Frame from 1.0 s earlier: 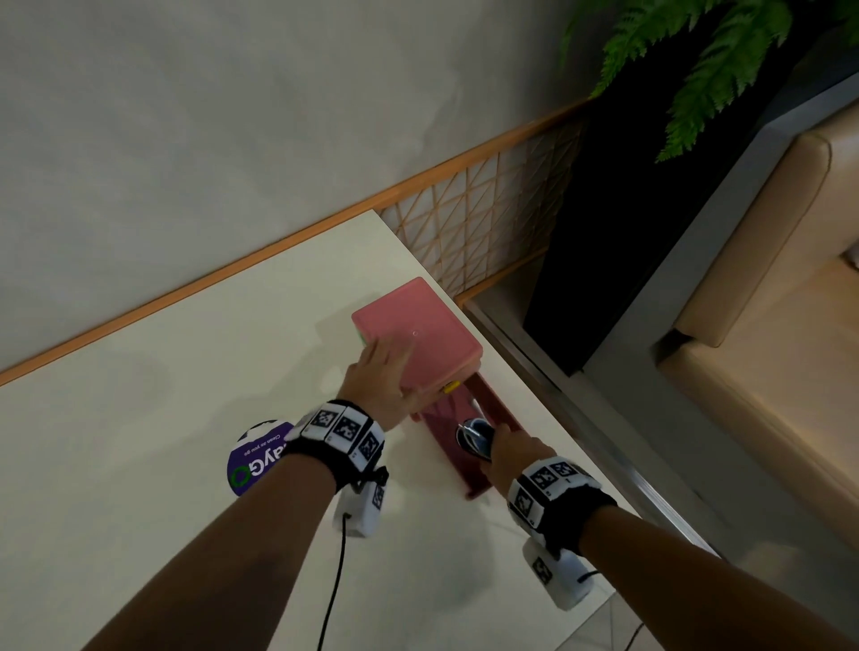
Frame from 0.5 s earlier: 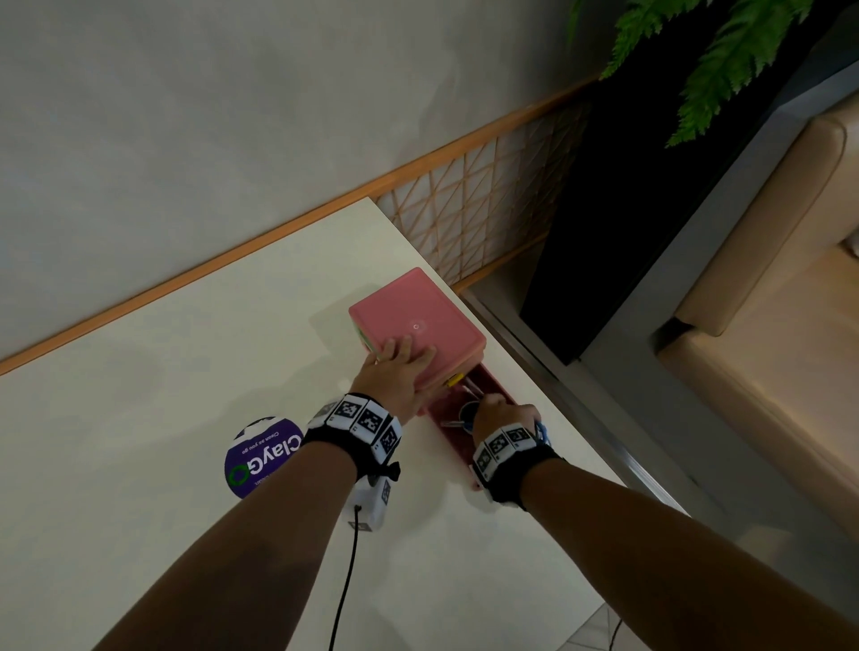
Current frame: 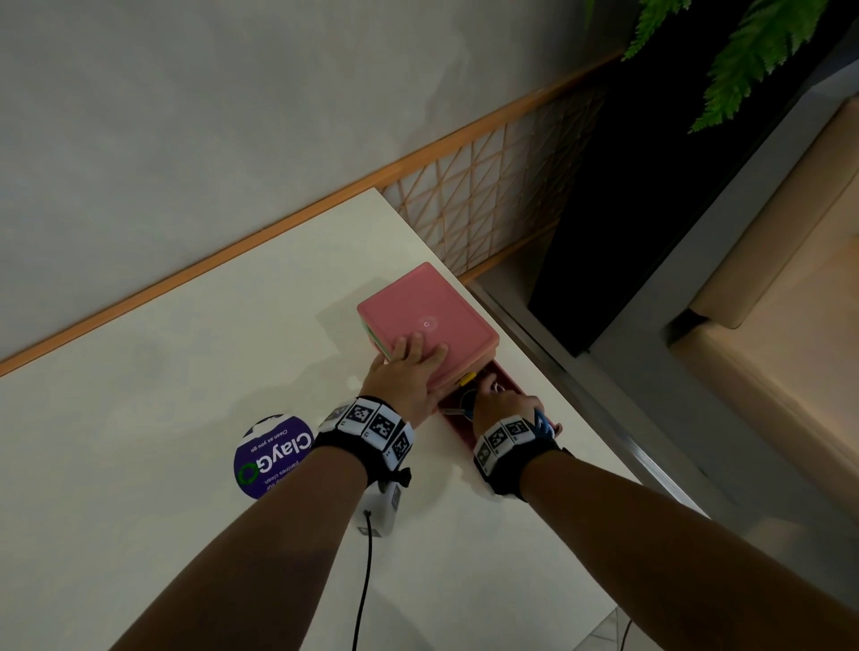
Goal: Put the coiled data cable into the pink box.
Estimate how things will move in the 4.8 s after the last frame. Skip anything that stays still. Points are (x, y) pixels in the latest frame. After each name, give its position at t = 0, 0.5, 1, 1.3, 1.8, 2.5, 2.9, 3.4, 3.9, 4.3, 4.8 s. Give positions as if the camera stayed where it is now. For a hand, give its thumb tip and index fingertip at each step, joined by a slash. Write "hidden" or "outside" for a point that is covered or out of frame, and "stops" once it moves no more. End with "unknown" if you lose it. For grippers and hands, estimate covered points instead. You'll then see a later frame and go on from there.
right hand: (482, 426)/(485, 374) (466, 417)/(487, 365) (465, 402)/(491, 358) (461, 411)/(486, 377) (464, 404)/(492, 373) (472, 388)/(480, 364) (480, 423)/(484, 416) (476, 446)/(474, 423) (457, 422)/(462, 384) (453, 413)/(457, 380) (454, 421)/(451, 405)

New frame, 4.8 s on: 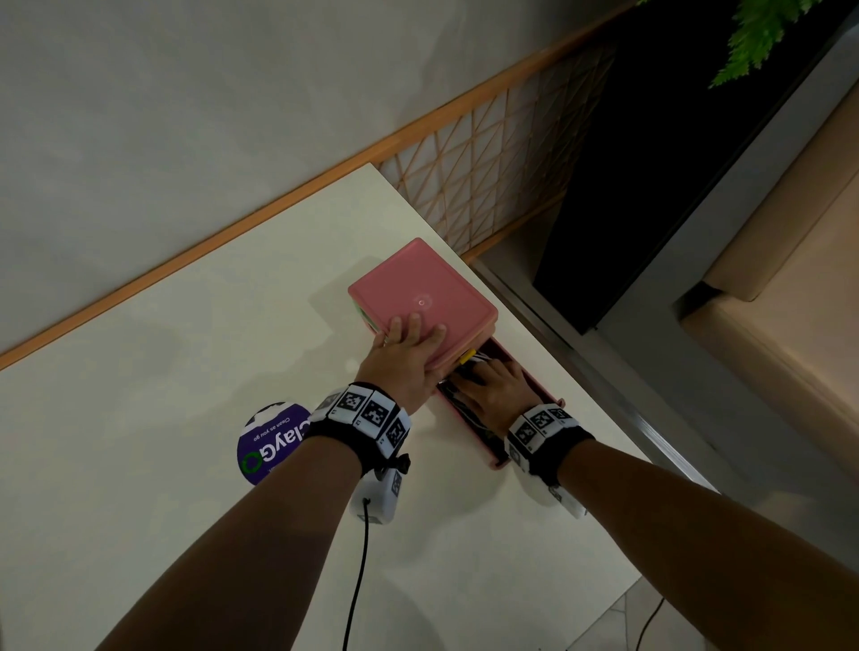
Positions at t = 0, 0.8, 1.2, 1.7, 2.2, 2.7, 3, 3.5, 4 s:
coiled data cable: (464, 385) (475, 394) (481, 393) (479, 388) (478, 384) (483, 378) (483, 378) (481, 373) hidden
pink box drawer: (497, 401) (497, 401) (493, 403) (491, 401) (489, 395) (486, 387) (489, 385) (485, 379) (476, 371)
right hand: (460, 405)/(455, 388) (502, 384)/(491, 362) (503, 382)/(539, 359) (511, 377)/(527, 357) (517, 372)/(521, 354) (523, 367)/(553, 352) (504, 396)/(494, 392) (483, 363)/(509, 375) (485, 368)/(481, 373)

